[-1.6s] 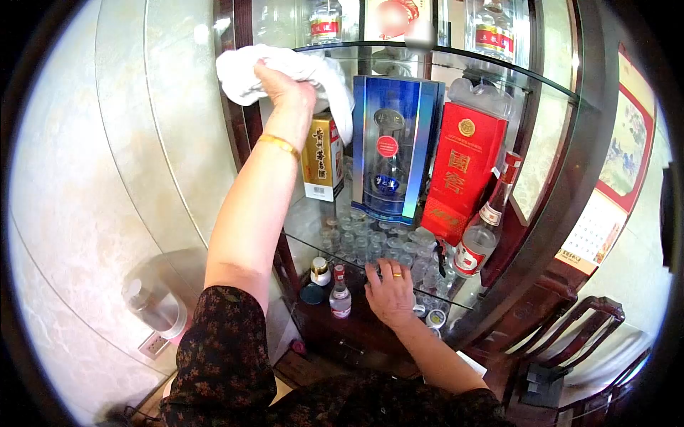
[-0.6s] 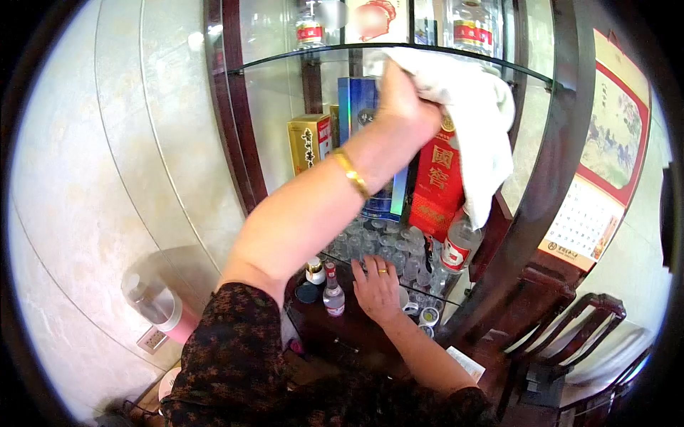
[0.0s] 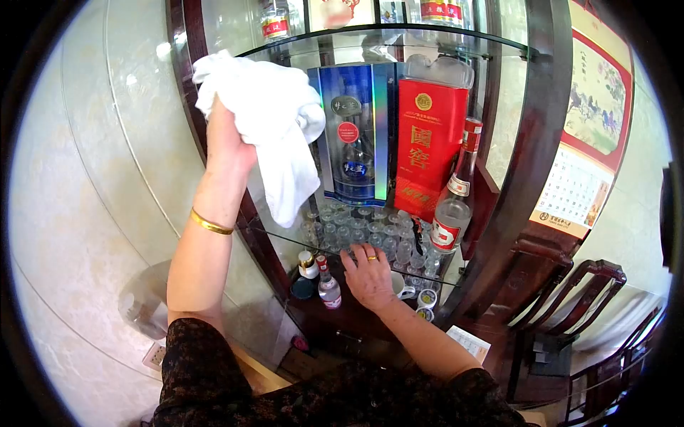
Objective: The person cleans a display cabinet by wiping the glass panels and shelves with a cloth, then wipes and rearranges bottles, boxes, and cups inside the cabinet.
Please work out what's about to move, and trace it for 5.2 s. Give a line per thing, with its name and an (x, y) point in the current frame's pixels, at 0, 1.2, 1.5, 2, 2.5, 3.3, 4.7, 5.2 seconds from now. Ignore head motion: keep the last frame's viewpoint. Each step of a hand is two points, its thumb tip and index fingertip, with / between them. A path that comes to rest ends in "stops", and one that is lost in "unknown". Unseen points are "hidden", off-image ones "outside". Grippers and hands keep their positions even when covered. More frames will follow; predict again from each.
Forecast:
white cloth: (269, 117) (387, 156) (347, 191) (312, 210) stops
tall clear liquor bottle with red cap: (455, 201) (455, 201) (455, 201) (455, 201) (455, 201) (444, 200) (380, 155) (296, 184)
left hand: (229, 80)/(249, 69) (386, 157)/(400, 147) (348, 191)/(361, 183) (318, 221)/(340, 199) (390, 227)/(378, 219) (387, 230)/(387, 223) (280, 209)/(281, 203) (268, 208)/(271, 200)
right hand: (349, 272)/(346, 252) (352, 267)/(347, 251) (352, 267)/(347, 252) (389, 250)/(393, 232) (392, 254)/(396, 240) (414, 230)/(416, 216) (343, 121)/(360, 91) (272, 146)/(275, 127)

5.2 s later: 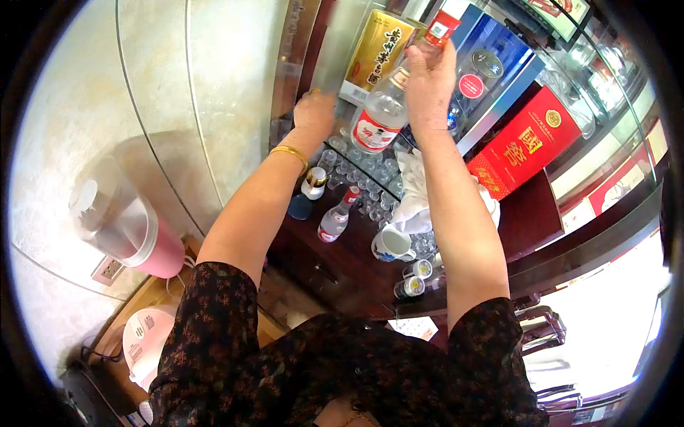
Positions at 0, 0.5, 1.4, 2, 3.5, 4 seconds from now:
white cloth: (419, 194) (419, 194) (437, 185) (408, 176) (443, 212) (468, 235)
tall clear liquor bottle with red cap: (391, 101) (366, 92) (366, 84) (367, 84) stops
left hand: (323, 108)/(329, 100) (352, 111)/(346, 89) (367, 121)/(340, 76) (365, 123)/(339, 78) (367, 123)/(340, 80) (370, 127)/(340, 78)
right hand: (412, 49)/(430, 33) (380, 41)/(398, 26) (446, 117)/(450, 117) (393, 117)/(389, 113) (423, 173)/(415, 157) (450, 210)/(459, 195)

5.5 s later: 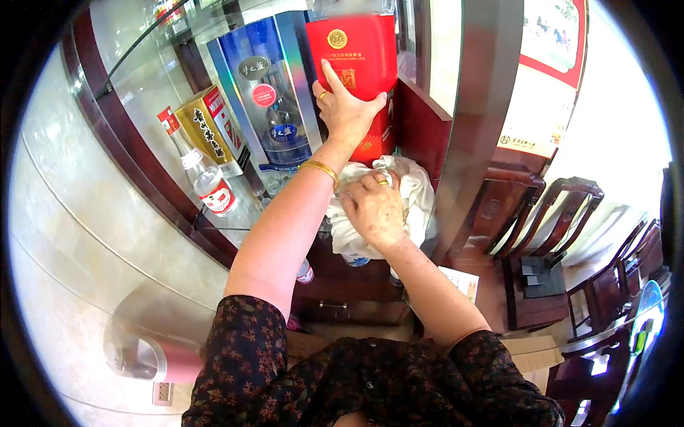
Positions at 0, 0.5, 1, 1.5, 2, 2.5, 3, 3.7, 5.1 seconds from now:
white cloth: (387, 205) (375, 212) (379, 219) (373, 230) (377, 228) (379, 229) (369, 193) (372, 174) (362, 192)
tall red liquor box: hidden (353, 81) (354, 82) (356, 84) (352, 90) (322, 112) (281, 127) (270, 130) (269, 125)
right hand: (348, 194)/(354, 192) (348, 191)/(354, 192) (353, 194)/(359, 198) (371, 197)/(375, 205) (384, 194)/(382, 204) (379, 195)/(381, 200) (359, 113)/(369, 120) (356, 145)/(366, 135) (353, 103)/(350, 109)

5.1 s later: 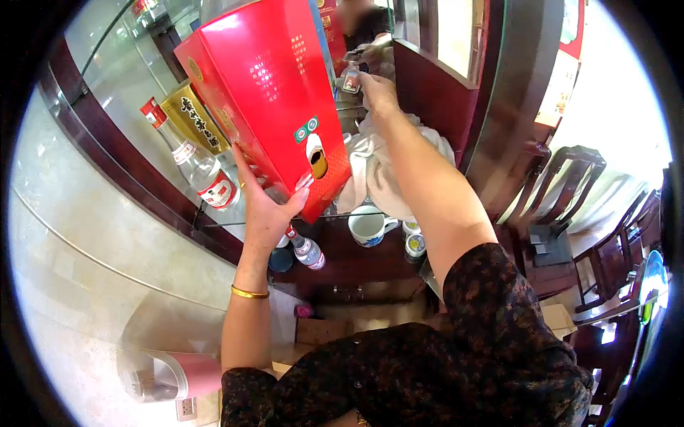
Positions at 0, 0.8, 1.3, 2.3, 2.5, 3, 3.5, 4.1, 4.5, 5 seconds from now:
white cloth: (383, 169) (383, 169) (392, 147) (417, 178) (430, 189) (427, 189) (413, 214) (392, 181) (402, 147) (393, 162)
flat maroon gift box with gold lettering: (436, 96) (436, 96) (436, 96) (436, 96) (436, 96) (427, 87) (395, 99) (349, 85) (347, 206) (282, 248)
small clear packet: (352, 78) (320, 232) (301, 254) (353, 223) (399, 142) hidden hidden hidden hidden hidden
left hand: (303, 191)/(235, 147) (302, 210)/(303, 197) (298, 237)/(298, 238) (367, 204)/(363, 197) (411, 132)/(413, 123) (473, 107)/(447, 76) (395, 102)/(371, 75) (394, 174)/(370, 137) (340, 242)/(316, 189) (225, 336)/(197, 294)
right hand: (357, 75)/(354, 82) (322, 252)/(327, 233) (331, 135)/(340, 118) (372, 158)/(370, 145) (359, 172)/(364, 145) (352, 179)/(360, 149) (347, 218)/(350, 201) (361, 90)/(369, 73) (395, 59)/(403, 53) (358, 154)/(366, 125)

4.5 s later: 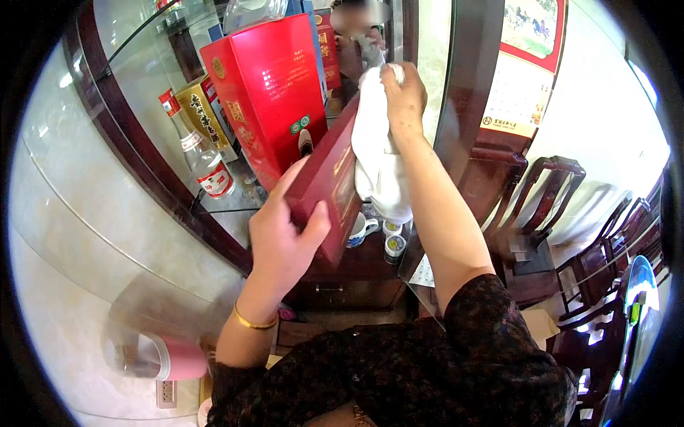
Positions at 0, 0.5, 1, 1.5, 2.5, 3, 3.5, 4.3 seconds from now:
white cloth: (379, 147) (373, 164) (363, 136) (402, 178) (371, 249) (385, 257) (388, 262) (379, 261)
flat maroon gift box with gold lettering: (329, 187) (272, 222) (278, 224) (281, 210) (366, 124) (389, 110) (403, 95) (409, 105)
left hand: (321, 207)/(305, 164) (216, 289)/(195, 254) (218, 288)/(203, 258) (202, 264)/(189, 225) (353, 110)/(335, 86) (396, 116)/(376, 91) (426, 116)/(408, 89) (431, 135)/(412, 98)
right hand: (376, 72)/(383, 68) (342, 156)/(351, 131) (347, 123)/(355, 113) (360, 152)/(362, 145) (366, 237)/(358, 210) (378, 250)/(370, 218) (376, 243)/(375, 216) (374, 242)/(371, 214)

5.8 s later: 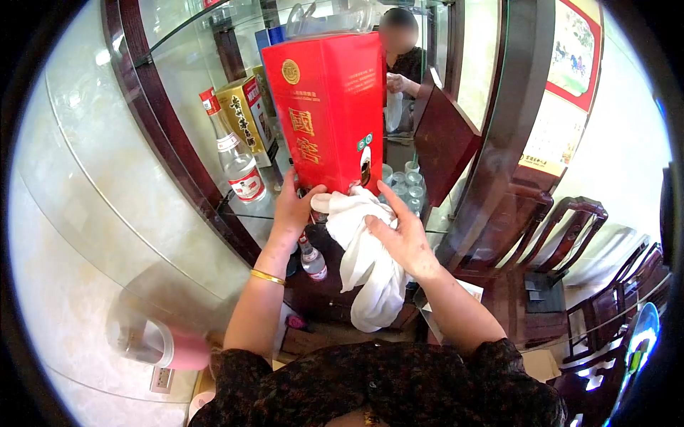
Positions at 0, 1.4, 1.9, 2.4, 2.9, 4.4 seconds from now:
white cloth: (366, 254) (394, 237) stops
tall red liquor box: (329, 115) (387, 96) (392, 96) stops
left hand: (321, 186)/(300, 165) (385, 151)/(359, 135) (392, 144)/(361, 134) (393, 140)/(358, 124) (371, 79)/(350, 61) (355, 17)/(348, 5)
right hand: (367, 221)/(379, 185) (407, 207)/(416, 187) (404, 212)/(414, 189) (405, 211)/(413, 191) (404, 213)/(412, 193) (399, 217)/(411, 193)

